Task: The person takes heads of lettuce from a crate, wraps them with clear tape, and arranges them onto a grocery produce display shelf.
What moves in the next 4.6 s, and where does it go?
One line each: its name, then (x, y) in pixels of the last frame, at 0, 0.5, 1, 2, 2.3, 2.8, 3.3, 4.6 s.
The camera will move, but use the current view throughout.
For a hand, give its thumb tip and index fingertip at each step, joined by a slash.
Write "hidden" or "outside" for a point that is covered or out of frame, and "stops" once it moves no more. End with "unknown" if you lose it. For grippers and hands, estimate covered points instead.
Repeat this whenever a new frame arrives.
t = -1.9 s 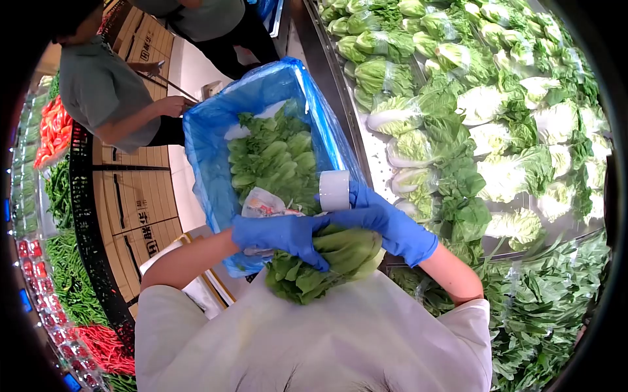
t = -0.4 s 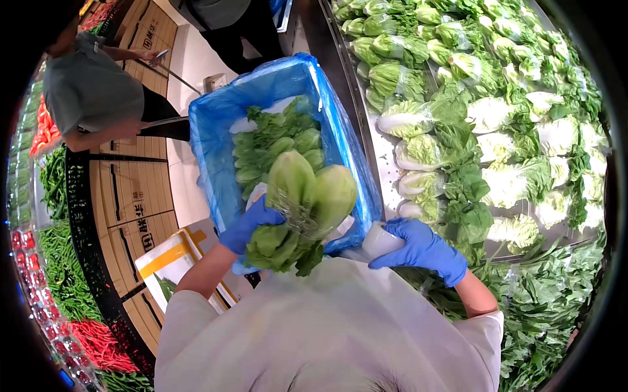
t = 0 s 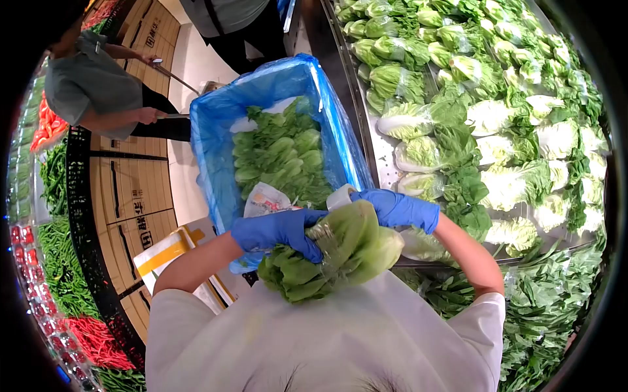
roll of clear tape: (341, 199) (324, 188) (308, 214) (330, 187) (336, 180) (314, 217) (375, 228) (339, 189)
taped bundle of two lettuces: (332, 253) (328, 264) (323, 271) (331, 248) (337, 253) (312, 243) (305, 208) (317, 184)
left hand: (319, 263)/(344, 227) (333, 275)/(347, 229) (323, 272)/(326, 225) (318, 255)/(342, 220) (336, 268)/(346, 228) (319, 218)/(329, 193) (292, 214)/(302, 189) (319, 191)/(291, 160)
right hand: (361, 229)/(345, 213) (323, 206)/(311, 195) (314, 236)/(302, 219) (370, 239)/(355, 226) (347, 211)/(332, 197) (340, 257)/(316, 213) (369, 256)/(368, 223) (337, 206)/(336, 178)

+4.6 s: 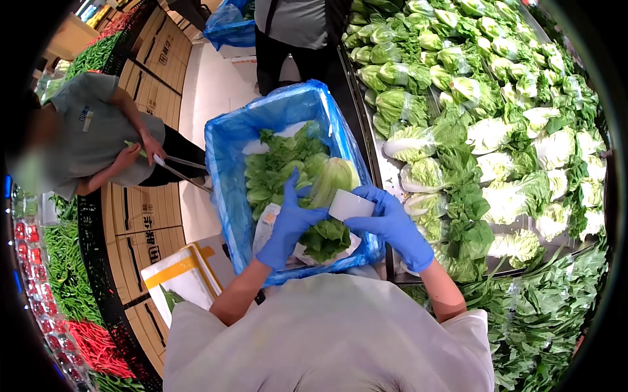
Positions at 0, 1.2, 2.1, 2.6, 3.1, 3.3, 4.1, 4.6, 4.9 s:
roll of clear tape: (350, 207) (359, 205) (412, 225) (385, 234) (393, 245) (408, 228) (374, 224) (367, 215) (378, 212)
taped bundle of two lettuces: (329, 204) (341, 222) (354, 235) (345, 258) (348, 240) (351, 234) (326, 229) (318, 236) (231, 218)
left hand: (331, 209)/(305, 181) (334, 211)/(348, 207) (326, 224)/(350, 222) (342, 246)/(354, 220) (324, 230)/(346, 229) (323, 227)/(349, 224) (306, 212)/(333, 205) (295, 217)/(325, 213) (215, 195)/(248, 182)
right hand: (348, 222)/(347, 198) (363, 200)/(359, 190) (435, 205)/(408, 204) (415, 214)/(392, 213) (422, 228)/(396, 213) (410, 223)/(412, 198) (388, 234)/(378, 209) (359, 225)/(361, 209) (375, 207)/(373, 205)

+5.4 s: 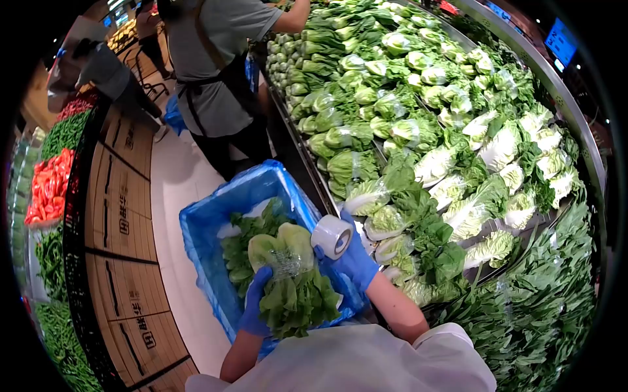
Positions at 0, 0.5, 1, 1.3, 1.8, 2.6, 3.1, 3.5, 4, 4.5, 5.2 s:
roll of clear tape: (332, 236) (367, 257) (375, 251) (375, 245) (371, 241) (394, 211) (417, 199) (433, 216) (294, 260) (312, 330) (318, 331)
taped bundle of two lettuces: (291, 277) (326, 156) (374, 160) (365, 171) (362, 157) (349, 167) stops
crumpled printed paper: (300, 303) (300, 303) (300, 303) (300, 303) (300, 303) (300, 303) (300, 303) (300, 303) (288, 312) (269, 335) (279, 321)
left hand: (266, 270)/(279, 254) (337, 169)/(368, 166) (379, 136)/(393, 125) (367, 158)/(363, 149) (380, 173)/(353, 143) (467, 81)/(461, 52) (406, 91)/(407, 85) (238, 283)/(235, 278) (282, 310)/(277, 307) (244, 331)/(242, 326) (322, 298)/(317, 278)
right hand: (343, 215)/(326, 218) (380, 244)/(364, 246) (379, 244)/(372, 241) (378, 241)/(372, 236) (370, 238)/(367, 237) (404, 203)/(391, 201) (423, 190)/(420, 187) (437, 252)/(455, 223) (294, 259)/(294, 247) (306, 325)/(294, 326) (316, 330)/(302, 321)

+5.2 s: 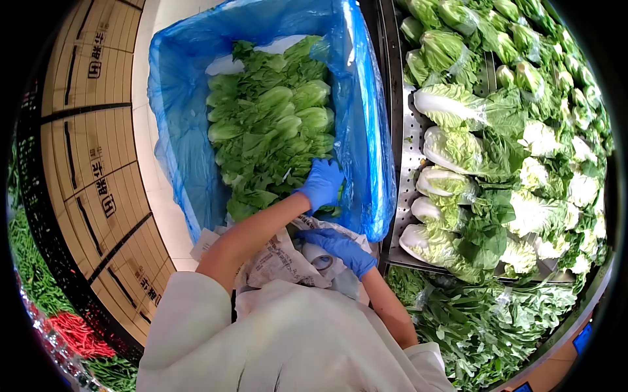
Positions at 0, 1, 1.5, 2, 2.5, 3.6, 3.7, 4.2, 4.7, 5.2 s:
roll of clear tape: (319, 258) (278, 213) (306, 171) (307, 210) (375, 240) (397, 255) (401, 260) (381, 211) (385, 204) (369, 202)
single head of lettuce: (309, 191) (249, 176) (266, 198) (255, 175) (240, 200) (374, 321) (379, 328) (382, 285) (396, 282) (384, 271)
left hand: (333, 201)/(334, 170) (239, 175)/(235, 160) (277, 205)/(253, 181) (233, 146)/(240, 129) (177, 205)/(226, 168) (340, 352)/(392, 298) (346, 358)/(403, 302) (353, 322)/(391, 257) (367, 310)/(407, 247) (360, 300)/(389, 242)
right hand: (316, 254)/(302, 235) (263, 192)/(271, 174) (300, 147)/(295, 143) (282, 184)/(286, 155) (405, 217)/(352, 180) (446, 281)/(458, 262) (427, 282)/(432, 260) (411, 180)/(408, 153) (410, 195)/(416, 162) (392, 170)/(394, 157)

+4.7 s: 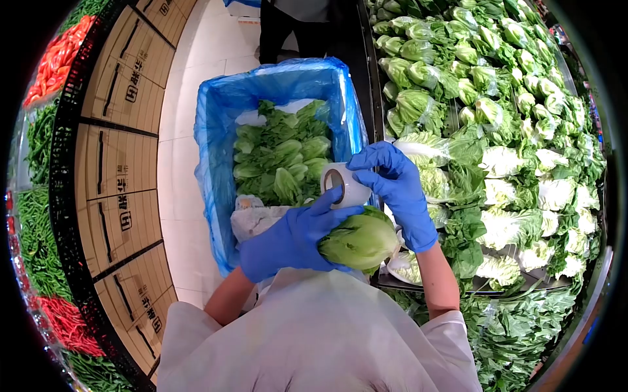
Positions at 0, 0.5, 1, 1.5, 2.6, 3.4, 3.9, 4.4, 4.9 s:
roll of clear tape: (344, 185) (341, 194) (352, 205) (344, 195) (359, 216) (380, 212) (364, 220) (367, 207) (355, 207)
single head of lettuce: (360, 241) (354, 242) (348, 256) (349, 245) (325, 198) (312, 197) (329, 199) (323, 193) (323, 180)
left hand: (344, 266)/(359, 210) (340, 266)/(353, 215) (327, 285)/(350, 232) (335, 274)/(348, 219) (332, 200)/(322, 180) (300, 195)/(301, 181) (341, 208)/(327, 186) (334, 197)/(311, 185) (333, 193)/(305, 168)
right hand: (356, 179)/(357, 163) (354, 176)/(355, 170) (361, 171)/(357, 168) (368, 189)/(361, 179) (354, 219)/(357, 204) (392, 217)/(383, 201) (361, 228)/(361, 208) (351, 219)/(361, 195) (339, 232)/(352, 199)

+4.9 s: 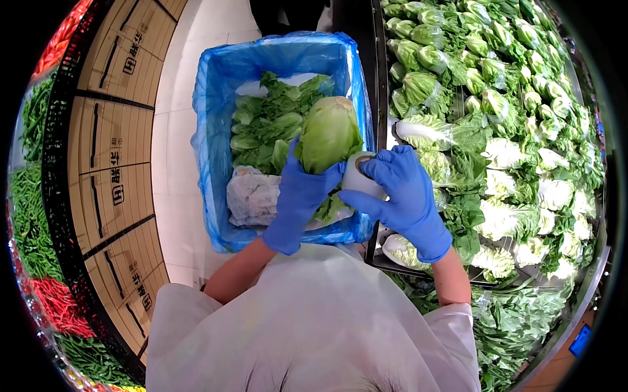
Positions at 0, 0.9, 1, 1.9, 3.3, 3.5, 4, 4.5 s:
roll of clear tape: (364, 176) (392, 155) (393, 156) (411, 173) (398, 200) (415, 200) (409, 201) (349, 206)
single head of lettuce: (329, 149) (365, 232) (365, 234) (336, 192) (330, 182) (325, 186) (348, 231) (345, 256)
left hand: (339, 163)/(311, 135) (346, 265)/(374, 174) (343, 266)/(373, 177) (336, 230)/(329, 161) (307, 152)/(341, 146) (295, 141)/(338, 138) (364, 201)/(372, 193) (353, 271)/(359, 231)
right hand: (346, 202)/(362, 167) (392, 197)/(400, 162) (392, 199)/(402, 164) (418, 172)/(414, 158) (388, 221)/(385, 154) (410, 212)/(413, 178) (384, 220)/(372, 202) (355, 204)/(345, 206)

